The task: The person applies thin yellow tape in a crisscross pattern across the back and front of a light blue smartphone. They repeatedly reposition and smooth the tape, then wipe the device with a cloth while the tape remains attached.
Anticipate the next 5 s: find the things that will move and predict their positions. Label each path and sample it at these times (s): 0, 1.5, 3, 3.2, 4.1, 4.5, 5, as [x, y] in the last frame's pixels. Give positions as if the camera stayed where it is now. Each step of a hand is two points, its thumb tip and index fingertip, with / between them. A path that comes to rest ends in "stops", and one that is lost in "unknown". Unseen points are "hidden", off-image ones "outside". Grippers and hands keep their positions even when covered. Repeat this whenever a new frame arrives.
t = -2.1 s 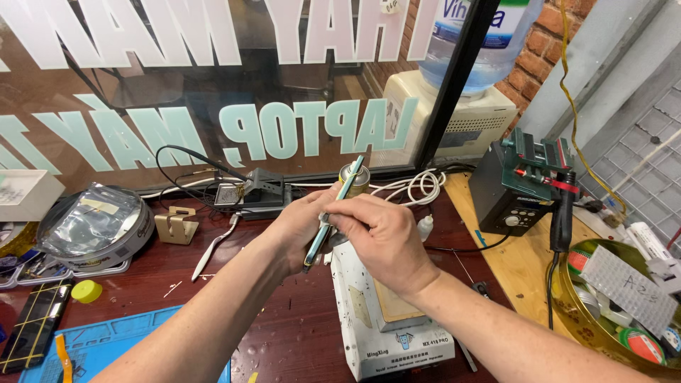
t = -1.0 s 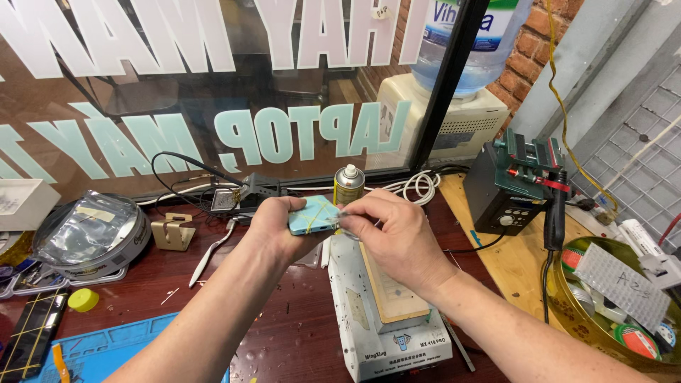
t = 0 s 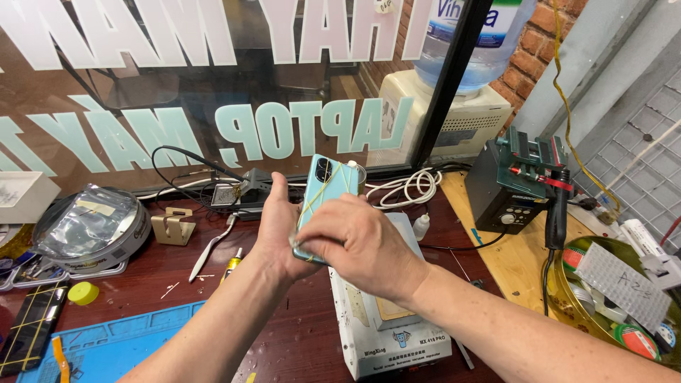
light blue smartphone with yellow bands: [325, 204] [339, 234] [334, 253] [340, 254] [315, 230] [316, 228] [302, 229]
small gray wiping cloth: [295, 242] [305, 224] [327, 213] [350, 191] [349, 167] stops
left hand: [272, 171]/[345, 191] [288, 182]/[364, 204] [310, 175]/[368, 219] [315, 180]/[372, 220] [299, 192]/[338, 202] [304, 192]/[339, 204] [291, 192]/[328, 203]
right hand: [309, 240]/[305, 237] [315, 227]/[321, 225] [339, 205]/[341, 202] [354, 190]/[355, 186] [350, 166]/[347, 162] [350, 172]/[347, 167] [351, 171]/[347, 167]

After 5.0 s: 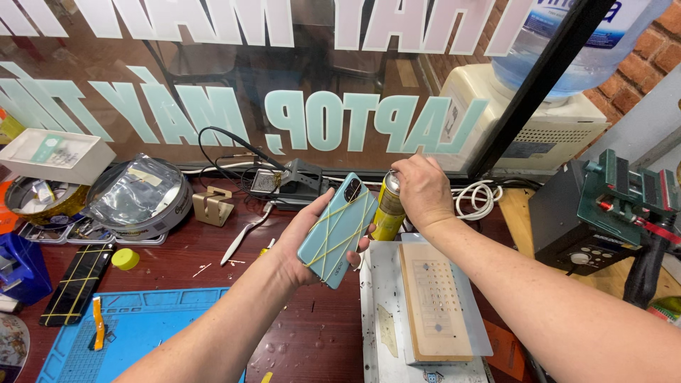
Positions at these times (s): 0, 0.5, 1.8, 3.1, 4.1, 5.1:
light blue smartphone with yellow bands: [338, 230] [338, 230] [353, 260] [351, 246] [352, 251] [358, 233]
small gray wiping cloth: [395, 172] [395, 172] [371, 222] [365, 212] [360, 226] [336, 257]
left hand: [332, 189]/[370, 207] [332, 188]/[370, 203] [372, 209]/[400, 227] [353, 181]/[388, 211] [374, 202]/[386, 225] [376, 197]/[388, 217]
right hand: [399, 174]/[395, 169] [399, 175]/[396, 170] [378, 209]/[381, 204] [369, 203]/[368, 198] [362, 220]/[360, 214] [348, 244]/[347, 239]

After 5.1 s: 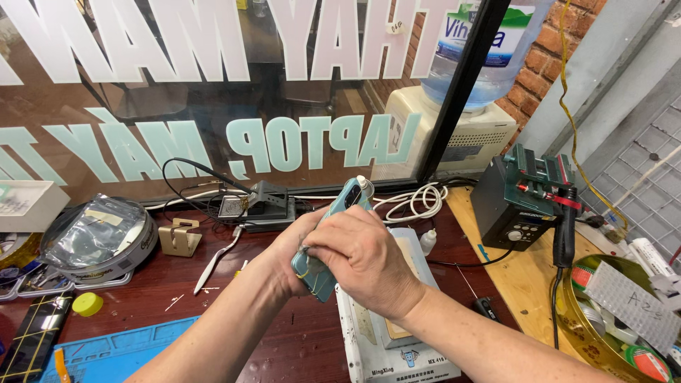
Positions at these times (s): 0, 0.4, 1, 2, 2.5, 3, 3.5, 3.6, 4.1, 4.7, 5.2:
light blue smartphone with yellow bands: [328, 239] [329, 242] [329, 256] [320, 269] [329, 254] [330, 260] [333, 268] [331, 266] [334, 273] [374, 283] [368, 290]
small gray wiping cloth: [310, 259] [310, 259] [338, 220] [318, 253] [364, 197] [349, 212] [361, 217] [352, 220] [359, 233] [411, 240] [379, 245]
left hand: [339, 204]/[352, 220] [341, 209]/[352, 226] [337, 211]/[353, 229] [336, 221]/[349, 238] [332, 206]/[364, 225] [336, 210]/[365, 229] [339, 219]/[369, 235] [339, 219]/[367, 235] [340, 219]/[377, 243] [384, 281]/[388, 273] [382, 278]/[381, 268]
right hand: [319, 245]/[318, 241] [313, 250]/[312, 247] [337, 215]/[337, 214] [325, 240]/[323, 235] [368, 184]/[366, 183] [353, 206]/[349, 202] [355, 214]/[348, 209] [356, 216]/[352, 210] [361, 226]/[357, 220] [417, 232]/[415, 225] [390, 241]/[390, 237]

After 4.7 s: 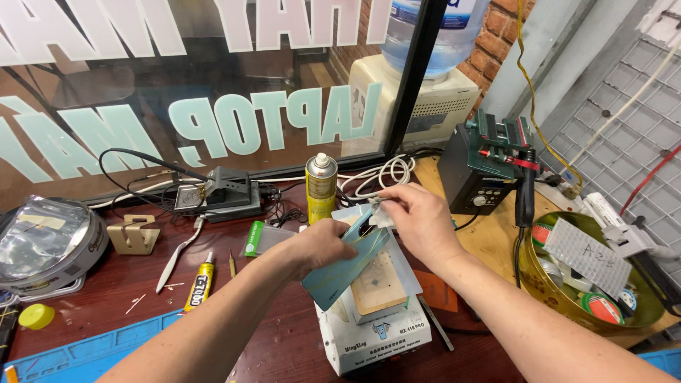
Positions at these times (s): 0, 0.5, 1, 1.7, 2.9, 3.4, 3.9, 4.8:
light blue smartphone with yellow bands: [347, 261] [342, 268] [347, 262] [348, 251] [355, 243] [351, 257] [358, 230] [367, 242]
small gray wiping cloth: [380, 214] [349, 223] [367, 218] [389, 189] [369, 191] [370, 203] [381, 181] [358, 188]
left hand: [356, 257]/[361, 249] [355, 254]/[354, 244] [352, 253]/[354, 244] [356, 239]/[359, 237] [363, 223]/[370, 223] [360, 237]/[366, 237] [359, 212]/[365, 208] [360, 214]/[365, 212]
right hand: [385, 206]/[383, 199] [360, 217]/[360, 213] [362, 214]/[366, 211] [387, 175]/[384, 176] [371, 177]/[370, 176] [367, 188]/[365, 205] [383, 167]/[374, 173] [359, 173]/[352, 181]

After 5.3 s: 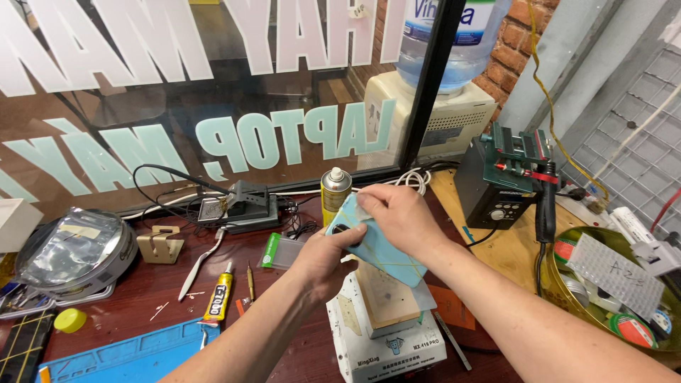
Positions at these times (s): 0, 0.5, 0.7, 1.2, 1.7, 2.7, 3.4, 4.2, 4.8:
light blue smartphone with yellow bands: [377, 240] [374, 256] [378, 256] [382, 256] [388, 256] [375, 261] stops
small gray wiping cloth: [362, 209] [342, 243] [332, 252] [343, 249] [334, 256] [381, 240] [390, 232] [368, 236] [379, 237]
left hand: [363, 227]/[361, 223] [353, 260]/[356, 253] [356, 262]/[359, 259] [359, 264]/[362, 260] [359, 264]/[362, 264] [359, 264]/[360, 260] [356, 261]/[359, 256] [356, 258]/[358, 251] [350, 259]/[350, 252]
right hand: [361, 198]/[357, 197] [342, 241]/[345, 236] [337, 244]/[342, 241] [339, 245]/[344, 244] [335, 244]/[344, 247] [376, 235]/[382, 237] [386, 224]/[390, 224] [373, 236]/[366, 233] [376, 237]/[370, 235]

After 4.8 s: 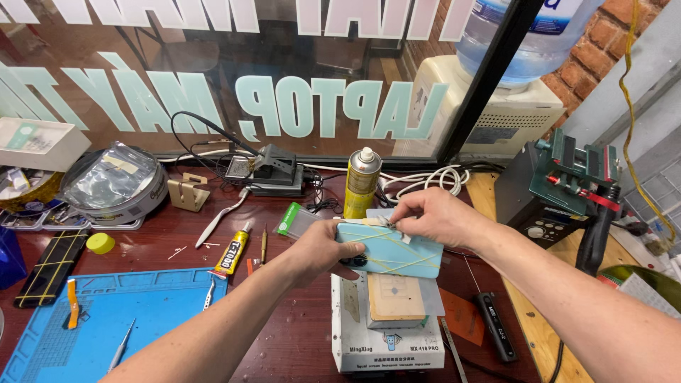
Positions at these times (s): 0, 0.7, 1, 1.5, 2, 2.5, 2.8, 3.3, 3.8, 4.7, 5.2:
light blue smartphone with yellow bands: [388, 249] [390, 250] [391, 249] [387, 250] [385, 251] [384, 247] [382, 228] [382, 251] [372, 266] [326, 239] [333, 243]
small gray wiping cloth: [398, 229] [433, 230] [443, 229] [420, 227] [426, 229] [435, 224] [458, 220] [423, 202] [403, 222] [373, 156] [370, 159]
left hand: [364, 245]/[366, 237] [368, 245]/[370, 239] [369, 247]/[373, 236] [367, 248]/[371, 240] [365, 247]/[368, 238] [360, 247]/[362, 240] [354, 234]/[361, 232] [405, 219]/[406, 223] [400, 237]/[404, 236] [331, 197]/[340, 198] [341, 202]/[350, 204]
right hand: [395, 228]/[389, 225] [429, 224]/[424, 220] [437, 230]/[434, 225] [422, 230]/[419, 222] [428, 230]/[425, 223] [446, 231]/[443, 227] [465, 219]/[458, 215] [432, 204]/[426, 200] [404, 217]/[399, 212] [376, 156]/[374, 156] [379, 160]/[375, 160]

